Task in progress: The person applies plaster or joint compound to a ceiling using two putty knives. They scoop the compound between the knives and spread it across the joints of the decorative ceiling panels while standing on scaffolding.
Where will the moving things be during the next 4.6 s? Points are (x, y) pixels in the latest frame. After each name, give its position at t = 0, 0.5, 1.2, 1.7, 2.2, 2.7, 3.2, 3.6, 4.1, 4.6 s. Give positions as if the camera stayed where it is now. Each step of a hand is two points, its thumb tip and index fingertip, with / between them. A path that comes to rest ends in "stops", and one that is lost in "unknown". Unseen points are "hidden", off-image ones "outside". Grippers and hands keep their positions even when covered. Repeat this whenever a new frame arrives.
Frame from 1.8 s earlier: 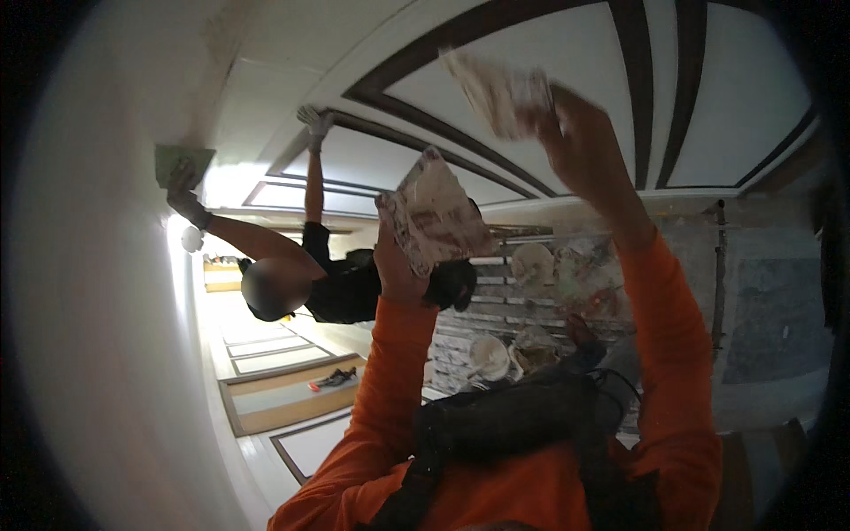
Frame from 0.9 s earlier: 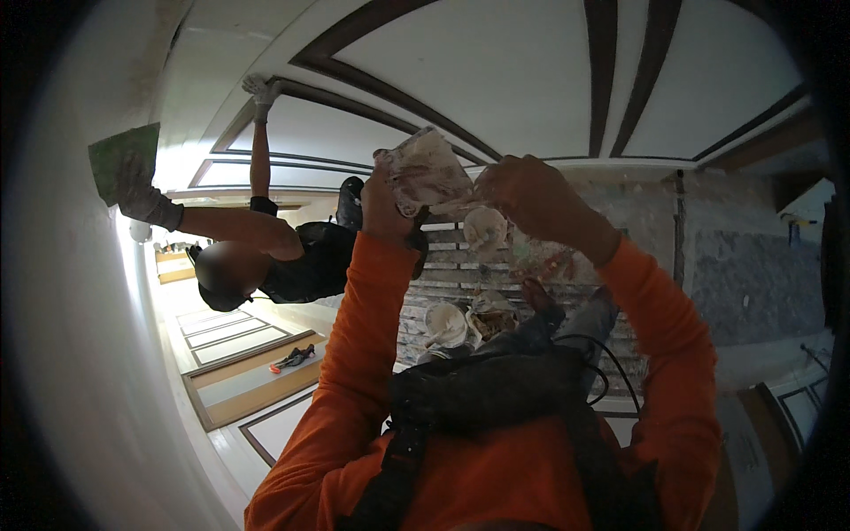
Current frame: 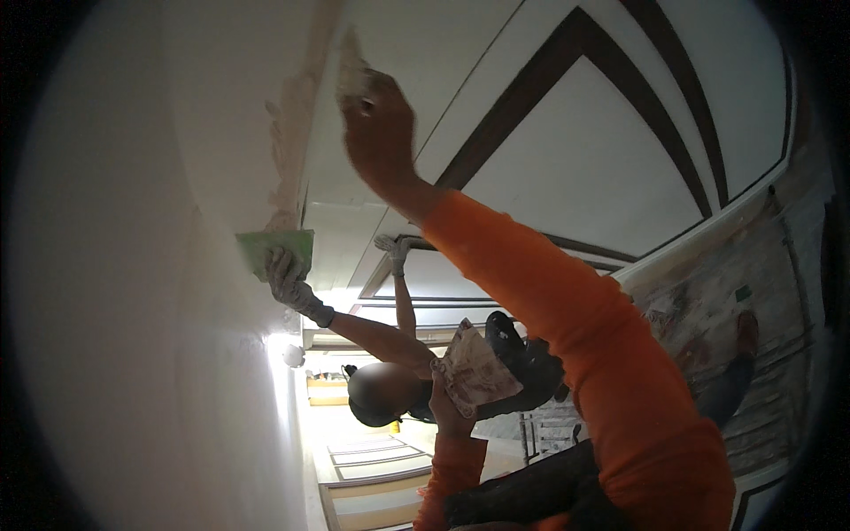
wide putty knife with red-stained blade: (475, 370) (476, 372) (492, 353) (506, 337) (540, 312) (539, 308) (549, 302) (572, 301) (596, 325) (596, 273)
wide putty knife with pale plaster-coated blade: (352, 69) (350, 59) (387, 61) (412, 64) outside hidden outside (692, 236) (749, 330) (653, 272)
left hand: (436, 371)/(454, 354) (443, 370)/(456, 355) (455, 352)/(470, 338) (473, 333)/(493, 320) (526, 313)/(524, 293) (526, 304)/(526, 286) (520, 291)/(538, 277) (535, 283)/(565, 272) (576, 300)/(598, 297) (570, 280)/(583, 269)
right hand: (349, 103)/(356, 82) (361, 71)/(355, 69) outside (418, 89)/(425, 80) outside outside outside (704, 259)/(693, 259) (752, 353)/(750, 349) (668, 280)/(672, 272)

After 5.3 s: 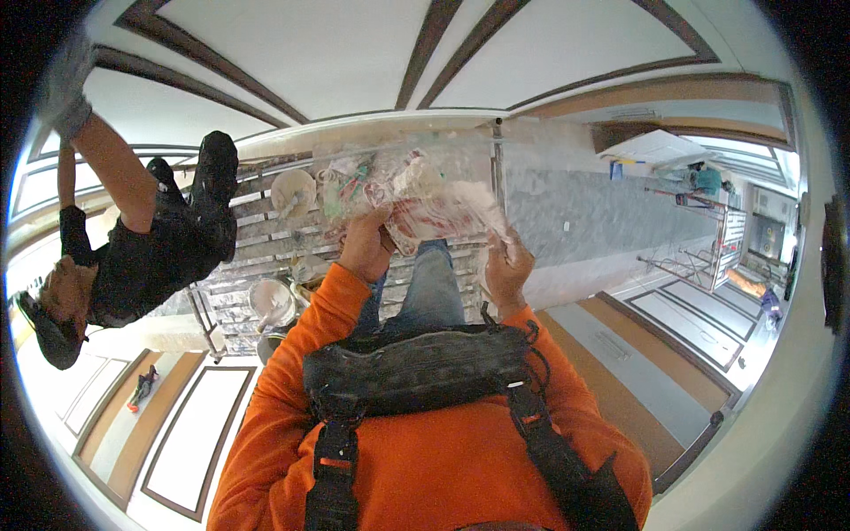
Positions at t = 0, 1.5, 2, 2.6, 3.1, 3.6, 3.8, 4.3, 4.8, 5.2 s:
wide putty knife with red-stained blade: (428, 212) (421, 208) (353, 161) (409, 212) (371, 240) (351, 234) (353, 229) (345, 233) stops
wide putty knife with pale plaster-coated blade: (485, 212) (458, 171) (497, 183) (486, 201) (449, 195) (376, 211) (363, 225) (353, 228) stops
long perforated corner bead strip: hidden hidden hidden hidden (354, 165) (354, 165) (354, 165) (354, 165) (379, 150) (367, 141)
left hand: (388, 202)/(405, 200) (388, 211)/(402, 204) (325, 173)/(339, 163) (402, 226)/(403, 221) (377, 254)/(376, 249) (357, 248)/(358, 247) (357, 243)/(357, 241) (348, 249)/(345, 248) (344, 260)/(335, 262) (363, 252)/(363, 249)
right hand: (488, 232)/(495, 218) (456, 159)/(432, 154) (509, 183)/(506, 184) (505, 209)/(505, 212) (469, 193)/(470, 192) (396, 206)/(393, 198) (379, 220)/(376, 214) (374, 220)/(372, 213) (417, 143)/(415, 134) (442, 135)/(444, 125)

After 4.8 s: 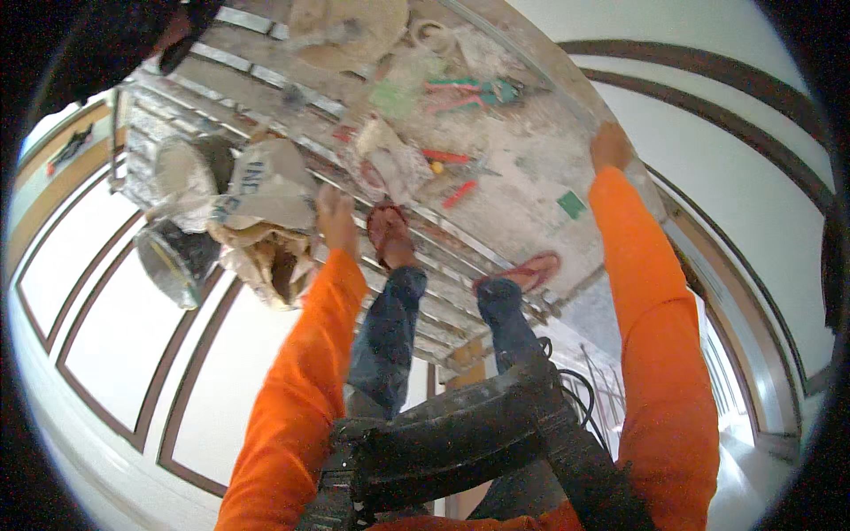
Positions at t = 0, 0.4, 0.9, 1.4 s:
long perforated corner bead strip: (574, 106) (598, 82) (730, 188) (725, 377)
left hand: (339, 199)/(322, 186) (387, 243)/(389, 228) (557, 47)/(549, 54) (659, 299)/(662, 296)
right hand: (591, 135)/(600, 121) (641, 176)/(649, 165) (705, 335)/(710, 320) (682, 448)/(689, 439)

